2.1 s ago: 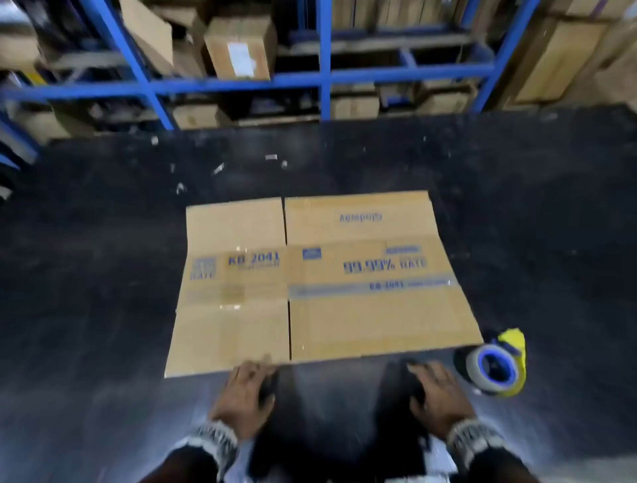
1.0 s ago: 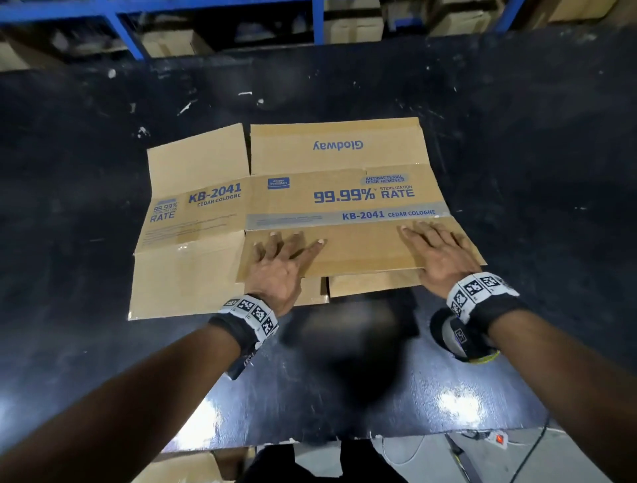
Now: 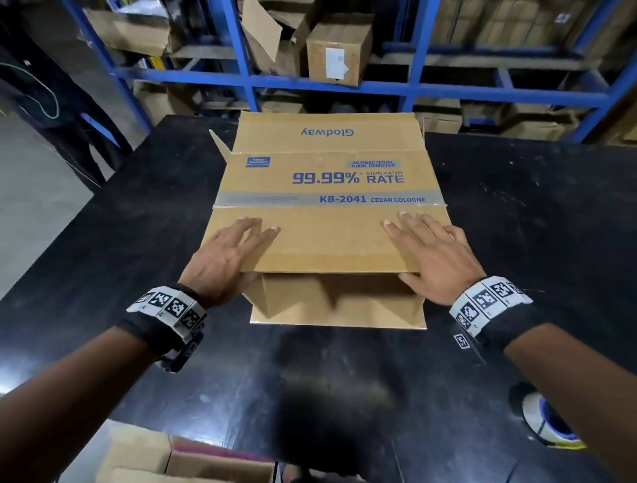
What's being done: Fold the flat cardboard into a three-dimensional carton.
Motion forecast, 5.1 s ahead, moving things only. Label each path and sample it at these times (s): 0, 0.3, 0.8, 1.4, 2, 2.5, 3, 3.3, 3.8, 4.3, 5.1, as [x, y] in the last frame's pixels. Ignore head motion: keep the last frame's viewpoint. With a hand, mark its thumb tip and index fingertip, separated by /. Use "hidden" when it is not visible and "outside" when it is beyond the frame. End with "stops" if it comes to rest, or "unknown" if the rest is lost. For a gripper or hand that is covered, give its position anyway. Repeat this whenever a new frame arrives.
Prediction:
brown cardboard carton: [328, 214] [335, 213] [341, 213] [345, 208] [349, 206] [363, 148] [375, 223] [377, 234] [374, 238] [372, 244] [370, 244]
left hand: [250, 280]/[274, 228] [230, 290]/[271, 232] [256, 279]/[269, 233] [263, 340]/[255, 317] [274, 314]/[267, 297] [270, 235]/[263, 238] [279, 189]/[250, 223] [276, 255]/[263, 277] [274, 284]/[282, 278] [279, 247]/[269, 242] [302, 254]/[270, 234]
right hand: [400, 275]/[390, 221] [462, 289]/[411, 230] [427, 284]/[423, 234] [423, 329]/[426, 318] [410, 315]/[420, 300] [460, 237]/[469, 243] [494, 204]/[518, 236] [487, 270]/[500, 303] [485, 308]/[471, 303] [459, 268]/[478, 266] [450, 234]/[511, 183]

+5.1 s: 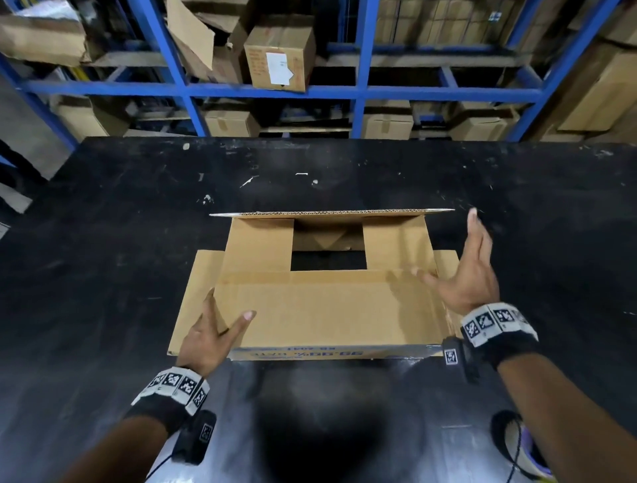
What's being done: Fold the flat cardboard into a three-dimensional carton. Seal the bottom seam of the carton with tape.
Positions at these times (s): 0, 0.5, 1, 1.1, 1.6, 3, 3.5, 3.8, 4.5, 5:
brown cardboard carton: [328, 289] [328, 282] [330, 281] [331, 282] [333, 287] [331, 301] [331, 301] [327, 301] [326, 308] [336, 328]
yellow and blue tape dispenser: [527, 450] [527, 450] [527, 450] [527, 450] [527, 450] [527, 450] [527, 450] [527, 450] [553, 443] [547, 429]
left hand: [251, 311]/[212, 287] [260, 314]/[216, 284] [273, 300]/[238, 256] [271, 290]/[239, 248] [257, 230]/[248, 219] [269, 303]/[239, 262] [291, 304]/[262, 259] [383, 312]/[373, 272] [385, 313]/[374, 277] [388, 330]/[376, 291]
right hand: [414, 271]/[472, 212] [399, 298]/[421, 261] [397, 296]/[425, 252] [399, 287]/[425, 247] [415, 233]/[423, 217] [396, 306]/[427, 264] [397, 304]/[426, 268] [400, 304]/[427, 268] [554, 438]/[593, 420] [552, 435]/[572, 444]

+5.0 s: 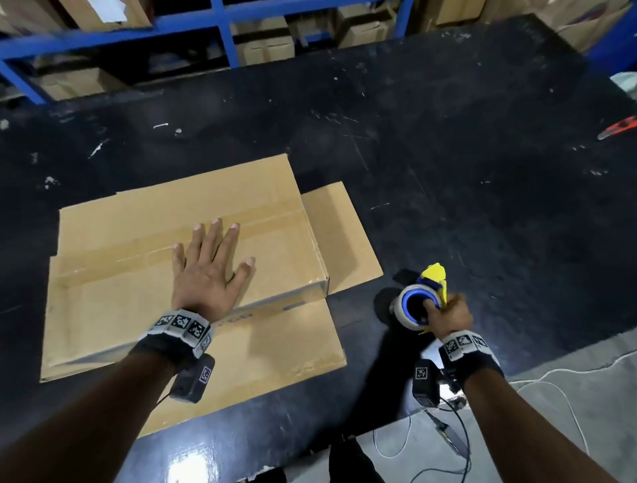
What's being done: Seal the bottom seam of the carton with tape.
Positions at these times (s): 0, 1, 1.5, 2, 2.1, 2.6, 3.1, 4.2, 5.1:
brown cardboard carton: [189, 274] [191, 274] [189, 276] [190, 276] [186, 274] [186, 274] [186, 274] [176, 274] [161, 277]
yellow and blue tape dispenser: [420, 300] [181, 197] [117, 212] outside outside outside outside outside outside
left hand: [248, 259]/[233, 226] [236, 267]/[218, 233] [112, 295]/[90, 262] [109, 296]/[95, 268] [71, 292]/[73, 265] [46, 265]/[43, 246] [4, 264]/outside [68, 288]/[65, 271] [90, 297]/[82, 248]
right hand: [426, 303]/[442, 305] [243, 216]/[264, 195] [245, 215]/[247, 195] [58, 272]/[84, 236] [61, 269]/[89, 233] [81, 271]/[81, 231] [86, 263]/[69, 223] [90, 268]/[84, 234] [103, 271]/[82, 246]

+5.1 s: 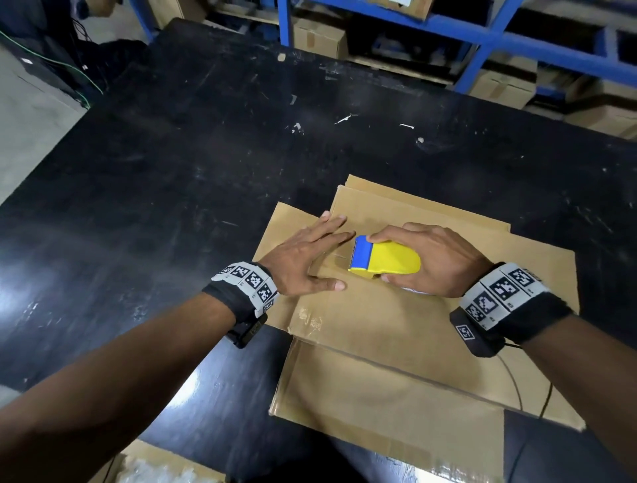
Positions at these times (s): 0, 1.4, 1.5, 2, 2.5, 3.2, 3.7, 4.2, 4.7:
brown cardboard carton: [423, 314] [434, 316] [434, 315] [426, 310] [441, 314] [429, 310] stops
yellow and blue tape dispenser: [386, 259] [579, 316] outside outside [633, 341] outside outside outside outside
left hand: [343, 284]/[350, 231] [453, 329]/[463, 263] [455, 330]/[464, 261] [454, 330]/[456, 258] [575, 371]/[600, 343] outside outside outside outside
right hand: [388, 282]/[373, 242] [578, 340]/[561, 290] [633, 352]/[616, 301] outside [630, 351]/[601, 318] outside outside outside outside

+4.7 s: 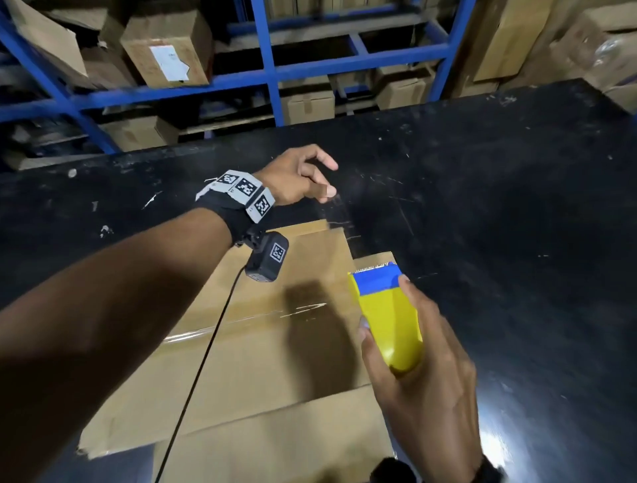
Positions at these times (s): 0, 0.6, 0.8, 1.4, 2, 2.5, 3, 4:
brown cardboard carton: [244, 339] [244, 339] [244, 339] [262, 337] [238, 335] [239, 343] stops
yellow and blue tape dispenser: [386, 317] [355, 288] [352, 287] [351, 292] [349, 295] [391, 420] [390, 438] [414, 457]
left hand: [332, 195]/[332, 174] [332, 215]/[337, 203] [333, 218]/[338, 207] [331, 220]/[340, 223] [328, 417]/[328, 299] [323, 405]/[328, 301] [325, 406]/[344, 314] [371, 396]/[368, 344]
right hand: [363, 336]/[403, 282] [337, 296]/[367, 263] [336, 294]/[365, 263] [333, 298]/[363, 269] [328, 301]/[362, 268] [371, 442]/[404, 383] [374, 451]/[408, 401] [404, 460]/[424, 412]

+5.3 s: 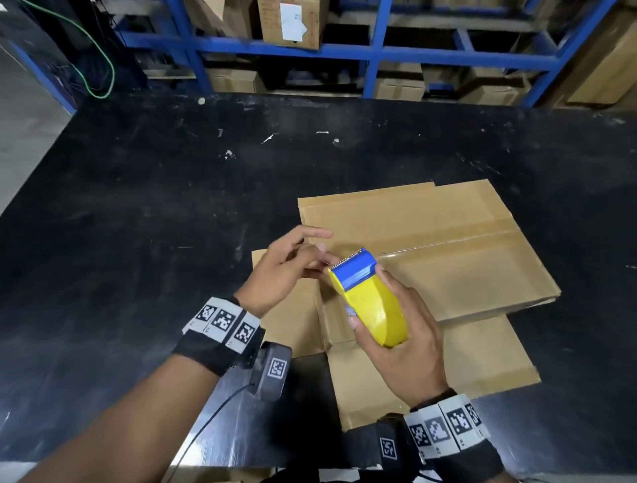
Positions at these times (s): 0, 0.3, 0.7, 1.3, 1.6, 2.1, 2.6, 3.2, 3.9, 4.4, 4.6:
brown cardboard carton: [418, 269] [418, 269] [418, 269] [418, 269] [418, 269] [414, 265] [413, 274] [418, 296] stops
yellow and blue tape dispenser: [369, 298] [363, 295] [341, 262] [335, 237] [331, 236] [333, 245] [337, 266] [350, 328] [438, 480] [408, 458] [407, 462]
left hand: [322, 247]/[330, 240] [323, 258]/[333, 241] [324, 233]/[328, 213] [314, 189]/[313, 174] [312, 199]/[312, 186] [301, 201]/[316, 195] [294, 214]/[318, 213] [310, 253]/[322, 246] [309, 253]/[321, 254] stops
right hand: [355, 317]/[384, 270] [347, 316]/[377, 268] [326, 275]/[358, 233] [316, 246]/[348, 217] [315, 245]/[343, 218] [317, 252]/[343, 227] [322, 276]/[348, 245] [337, 339]/[362, 302] outside/[442, 440] [394, 478]/[414, 423] [395, 469]/[409, 425]

